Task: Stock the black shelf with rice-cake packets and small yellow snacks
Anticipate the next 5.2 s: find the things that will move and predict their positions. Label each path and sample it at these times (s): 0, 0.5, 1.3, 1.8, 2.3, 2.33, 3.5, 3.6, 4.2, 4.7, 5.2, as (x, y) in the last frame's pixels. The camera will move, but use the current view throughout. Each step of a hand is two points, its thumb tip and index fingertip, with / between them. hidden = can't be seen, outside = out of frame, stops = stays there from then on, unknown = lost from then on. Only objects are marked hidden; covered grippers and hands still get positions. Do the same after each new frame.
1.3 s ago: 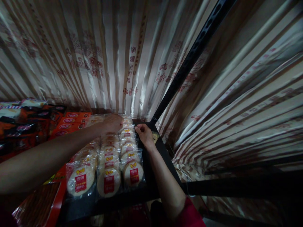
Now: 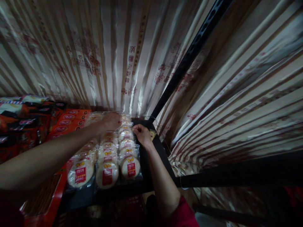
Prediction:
left hand: (119, 122)/(118, 124) (124, 127)/(123, 129) (124, 132)/(124, 135) (123, 132)/(124, 135) (124, 131)/(125, 135) (124, 131)/(125, 135) (123, 133)/(123, 135) (123, 133)/(123, 135) (122, 133)/(122, 135) (122, 134)/(122, 135) (125, 141)/(125, 141)
right hand: (133, 129)/(133, 130) (134, 128)/(133, 129) (135, 128)/(134, 127) (134, 136)/(135, 139) (135, 134)/(135, 136) (135, 134)/(135, 136) (132, 147)/(137, 148) (133, 146)/(137, 146) (134, 142)/(134, 143) stops

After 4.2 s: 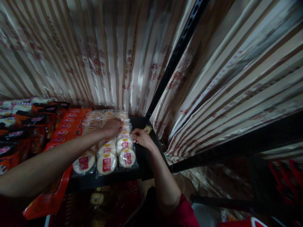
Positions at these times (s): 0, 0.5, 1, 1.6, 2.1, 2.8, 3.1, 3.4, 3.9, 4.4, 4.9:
row of clear-wrapped rice-cake packets: (125, 139) (125, 140) (125, 139) (125, 139) (125, 137) (125, 135) (124, 132) (124, 134) (124, 133) (123, 135) (122, 137)
left hand: (120, 128)/(120, 130) (119, 128)/(120, 130) (123, 135)/(123, 134) (121, 132)/(122, 132) (121, 132)/(122, 132) (127, 140)/(127, 139) (128, 155)/(132, 144) (128, 174)/(131, 159) (126, 170)/(129, 156) stops
right hand: (131, 135)/(131, 136) (131, 134)/(131, 135) (130, 133)/(131, 136) (131, 141)/(135, 143) (130, 144)/(133, 144) (128, 141)/(133, 142) (128, 141)/(132, 142) (128, 141)/(132, 142) (128, 140)/(132, 142) (123, 127)/(122, 120) (112, 123)/(115, 116)

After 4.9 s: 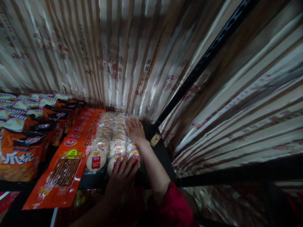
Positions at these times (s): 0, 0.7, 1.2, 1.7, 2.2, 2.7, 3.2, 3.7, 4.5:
row of clear-wrapped rice-cake packets: (132, 142) (131, 143) (132, 143) (132, 143) (132, 143) (135, 135) (135, 135) (135, 135) (132, 139)
left hand: (135, 177)/(140, 164) (135, 177)/(138, 163) (136, 177)/(138, 161) (136, 175)/(138, 161) (136, 177)/(139, 162) (128, 176)/(130, 161) (129, 175)/(129, 161) (106, 167)/(104, 151) (108, 163)/(103, 147)
right hand: (125, 127)/(127, 121) (124, 127)/(127, 121) (124, 123)/(128, 119) (125, 121)/(129, 117) (124, 121)/(126, 116) (110, 124)/(117, 119) (110, 125)/(117, 119) unknown

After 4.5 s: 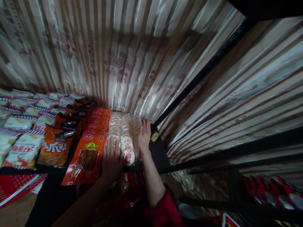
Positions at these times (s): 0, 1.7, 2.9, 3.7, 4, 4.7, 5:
left hand: (122, 153)/(118, 141) (141, 157)/(141, 146) stops
right hand: (141, 128)/(143, 121) (145, 134)/(144, 131) (147, 126)/(144, 123) (152, 125)/(146, 122) (151, 133)/(145, 129) (148, 135)/(145, 130) (156, 145)/(151, 138)

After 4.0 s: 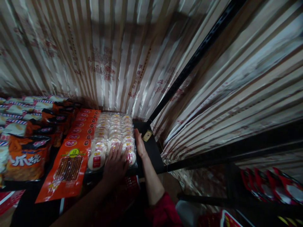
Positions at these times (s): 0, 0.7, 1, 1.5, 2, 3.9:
red basket of small yellow snacks: (118, 194) (118, 194) (118, 194) (118, 194) (118, 194) (91, 210)
left hand: (128, 161)/(128, 149) (127, 162)/(128, 150) (128, 162)/(129, 149) (121, 178)/(122, 163) (113, 189)/(116, 175) unknown
right hand: (141, 133)/(136, 129) (138, 135)/(135, 130) (146, 146)/(142, 138) (135, 159)/(141, 149) (128, 161)/(135, 149) (105, 226)/(104, 220)

